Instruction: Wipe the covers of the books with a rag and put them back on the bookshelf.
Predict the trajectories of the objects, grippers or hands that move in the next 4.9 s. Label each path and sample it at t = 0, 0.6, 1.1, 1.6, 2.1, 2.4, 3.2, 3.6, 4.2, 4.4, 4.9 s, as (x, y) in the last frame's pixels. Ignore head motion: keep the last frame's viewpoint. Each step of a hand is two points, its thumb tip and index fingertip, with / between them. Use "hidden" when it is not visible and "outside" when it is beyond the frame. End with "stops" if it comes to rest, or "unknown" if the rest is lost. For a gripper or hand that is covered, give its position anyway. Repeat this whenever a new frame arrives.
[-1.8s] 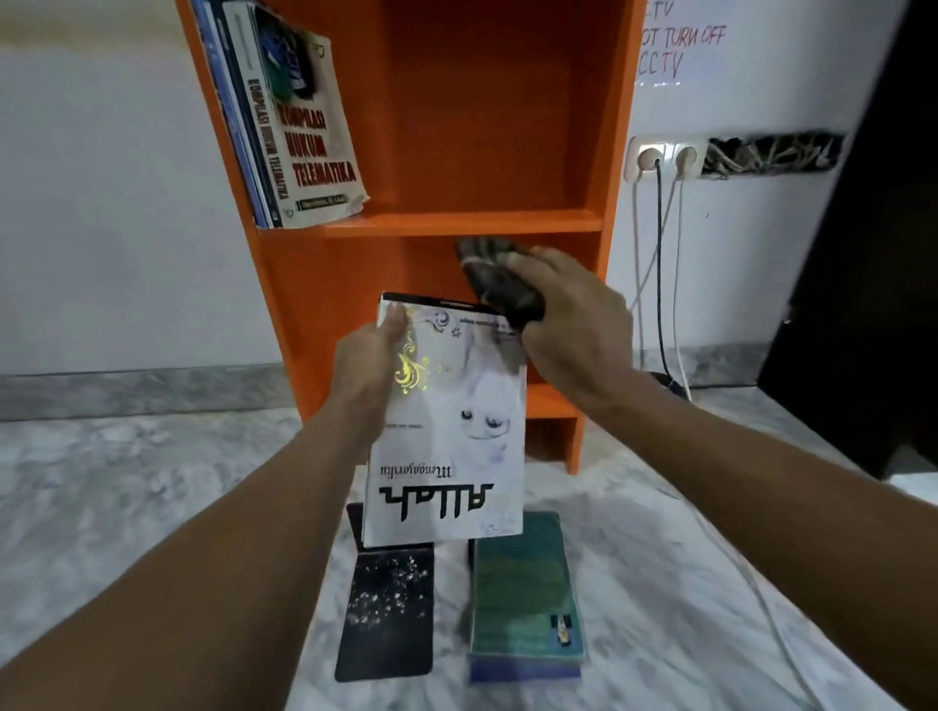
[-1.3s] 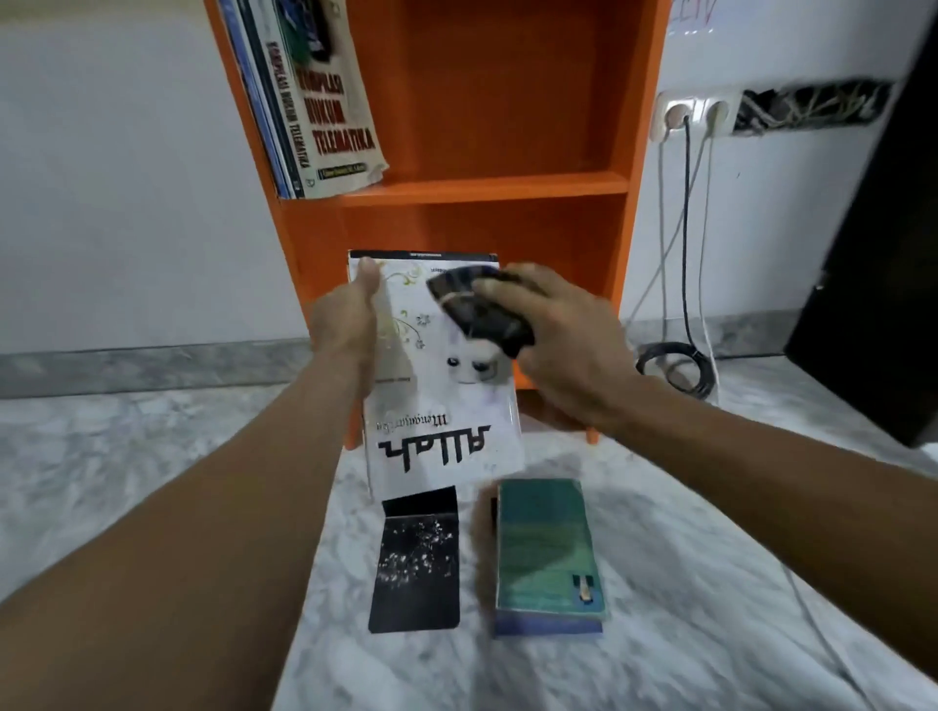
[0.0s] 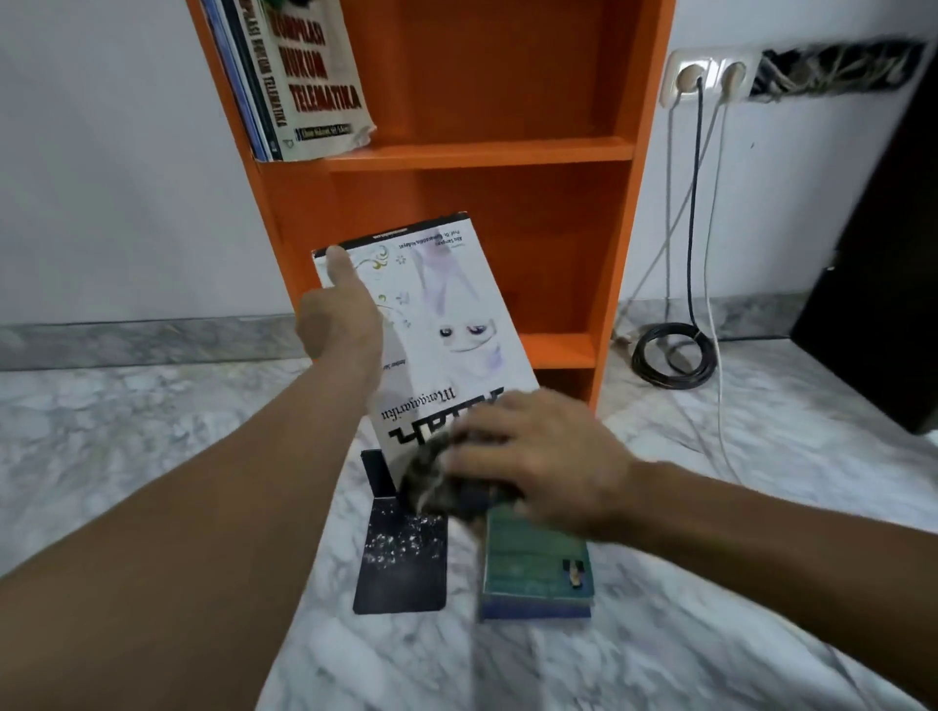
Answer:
white book titled Allah Mengajariku: (428, 340) (380, 356) (452, 395) (427, 387) (435, 250) (407, 244) (324, 98) (326, 4) (355, 29) (344, 32) (324, 35)
black and white plaid rag: (447, 476) (617, 533) (560, 558) (553, 536) stops
left hand: (327, 247)/(345, 292) (260, 281)/(282, 329) (353, 327)/(376, 365) (320, 362)/(329, 378) (366, 335)/(339, 342) (391, 307)/(353, 260) (273, 169)/(272, 162) (312, 92)/(289, 80) (348, 99)/(323, 94) (339, 101)/(323, 104) (338, 113)/(303, 104)
right hand: (483, 485)/(443, 464) (587, 502)/(557, 491) (527, 527)/(531, 485) (523, 455)/(507, 439) (483, 227)/(495, 219) (406, 193)/(413, 161) (382, 154)/(391, 144) (387, 27)/(385, 14) (389, 90)/(371, 73) (371, 95)/(366, 91) (346, 105)/(344, 92)

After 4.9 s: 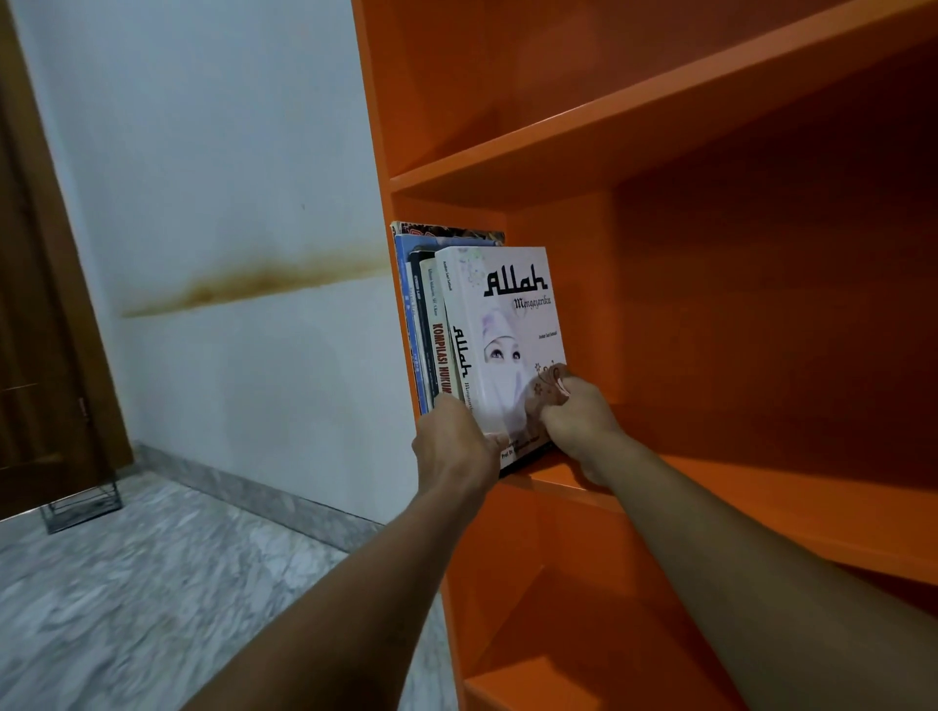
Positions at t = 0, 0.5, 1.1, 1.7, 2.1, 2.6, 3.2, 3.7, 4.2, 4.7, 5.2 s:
white book titled Allah Mengajariku: (506, 355) (507, 356) (436, 511) stops
left hand: (507, 428)/(474, 417) (508, 428)/(466, 416) (446, 451)/(431, 438) outside outside outside outside outside outside outside outside
right hand: (527, 407)/(531, 387) (533, 418)/(544, 384) (540, 460)/(558, 430) outside outside outside outside outside outside outside outside

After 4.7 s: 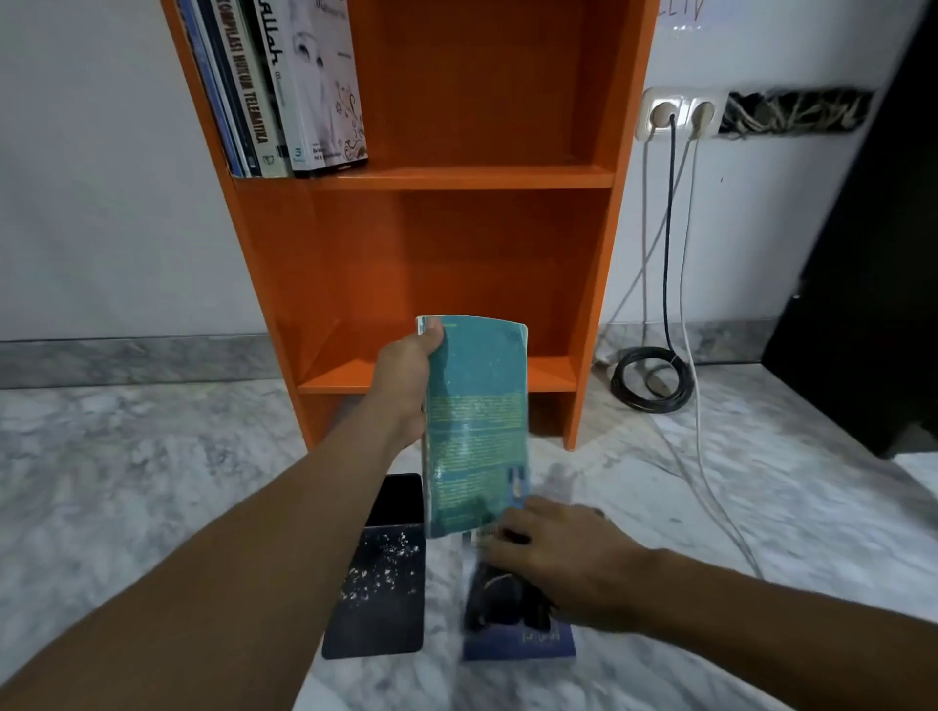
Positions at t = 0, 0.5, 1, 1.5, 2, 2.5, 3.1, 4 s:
green book titled Arbitrase Online: (476, 425) (502, 419) (501, 440) (494, 425) (480, 376) (493, 413) (444, 398) (504, 384)
black and white plaid rag: (506, 594) (491, 367) (494, 361) (494, 389) (474, 417) (561, 475) (602, 599) (514, 335)
left hand: (444, 322)/(468, 342) (456, 310)/(483, 330) (450, 330)/(475, 348) (457, 327)/(469, 337) (443, 328)/(444, 335) (451, 317)/(466, 360) (391, 304)/(398, 322) (463, 276)/(486, 295)
right hand: (521, 583)/(481, 545) (497, 384)/(490, 330) (495, 391)/(478, 332) (486, 437)/(458, 382) (447, 456)/(456, 367) (519, 432)/(522, 383) (591, 558)/(522, 516) (503, 378)/(483, 304)

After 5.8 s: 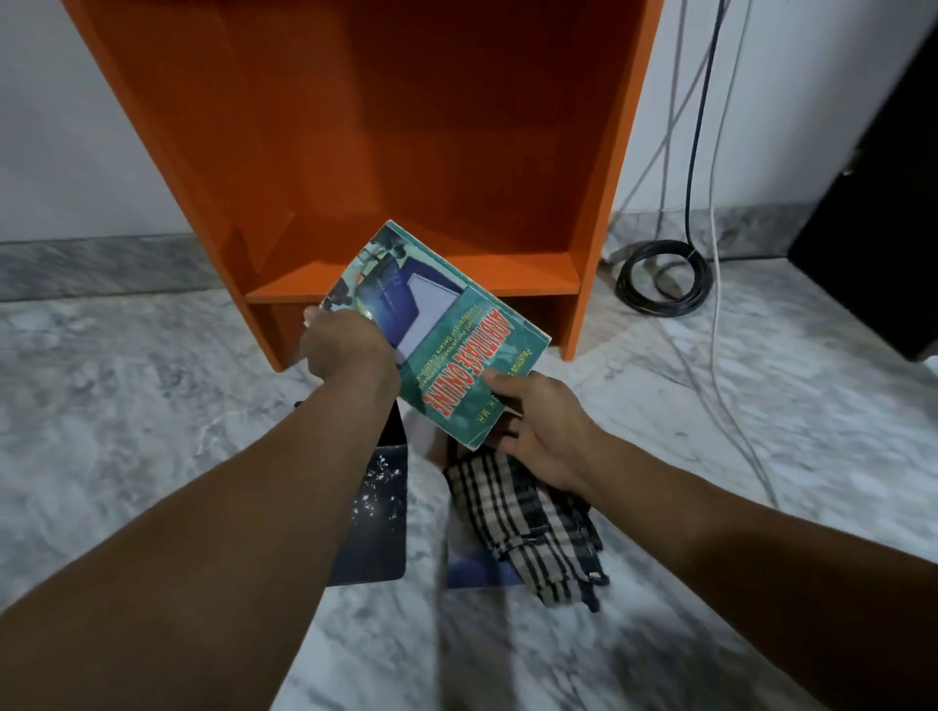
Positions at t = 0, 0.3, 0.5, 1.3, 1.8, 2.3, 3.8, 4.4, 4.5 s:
green book titled Arbitrase Online: (437, 334) (431, 244) (403, 199) outside outside outside outside stops
right hand: (480, 384)/(475, 372) (513, 217)/(507, 209) (452, 114)/(435, 100) outside outside outside (411, 114)/(412, 92) (509, 448)/(518, 417) (479, 498)/(513, 435)

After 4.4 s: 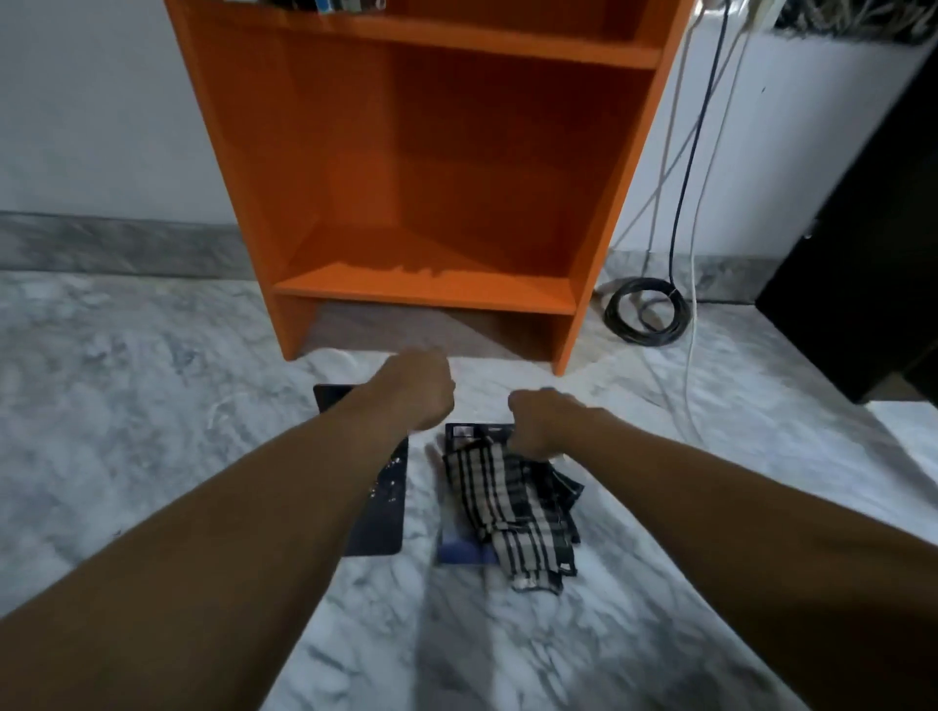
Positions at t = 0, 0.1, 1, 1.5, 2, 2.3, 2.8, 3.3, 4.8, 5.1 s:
blue paperback with yellow title: (463, 520) (463, 520) (492, 499) (493, 492) (508, 431) (462, 399) (440, 374) (439, 346) (463, 341) (498, 304)
black and white plaid rag: (513, 506) (513, 510) (541, 484) (539, 481) (496, 397) (568, 339) (504, 415) (498, 521) (562, 360) (467, 475)
left hand: (447, 379)/(435, 373) (427, 414)/(421, 410) (466, 462)/(441, 457) (472, 446)/(454, 454) (476, 371)/(491, 381) (433, 332)/(454, 342) (398, 298)/(418, 309) (387, 283)/(396, 288) (415, 241)/(419, 274) (459, 219)/(467, 250)
right hand: (509, 441)/(516, 417) (477, 484)/(508, 435) (537, 484)/(535, 459) (534, 480)/(531, 459) (515, 417)/(507, 374) (597, 368)/(568, 316) (555, 424)/(507, 378) (567, 498)/(507, 477) (603, 386)/(580, 326) (508, 461)/(456, 441)

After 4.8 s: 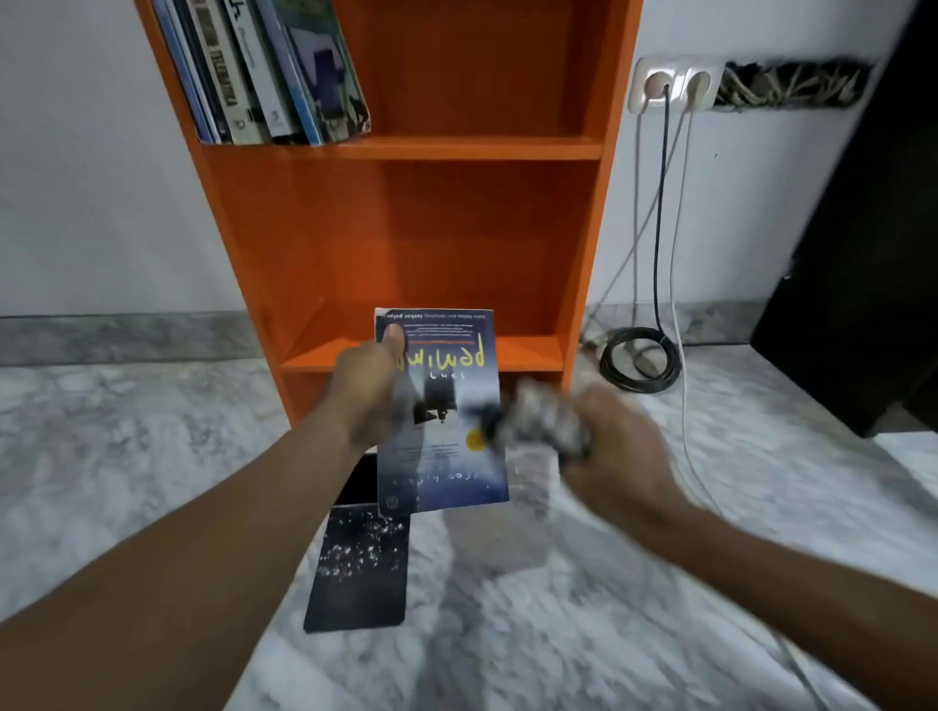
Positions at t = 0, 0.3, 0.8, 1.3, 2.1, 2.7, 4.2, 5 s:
blue paperback with yellow title: (440, 410) (468, 376) (469, 372) (466, 375) (445, 408) (427, 328) (335, 39) (309, 36)
black and white plaid rag: (535, 421) (457, 538) (445, 490) (445, 485) (504, 585) (504, 585) hidden hidden
left hand: (399, 321)/(403, 350) (435, 300)/(446, 325) (439, 290)/(449, 316) (420, 296)/(436, 329) (346, 373)/(362, 392) (380, 374)/(326, 342) (340, 101)/(328, 98) (329, 110)/(318, 119)
right hand: (571, 445)/(541, 391) (492, 523)/(443, 505) (482, 486)/(438, 468) (487, 488)/(437, 460) (469, 543)/(466, 481) (483, 313)/(485, 302) (373, 96)/(372, 90) (362, 107)/(365, 113)

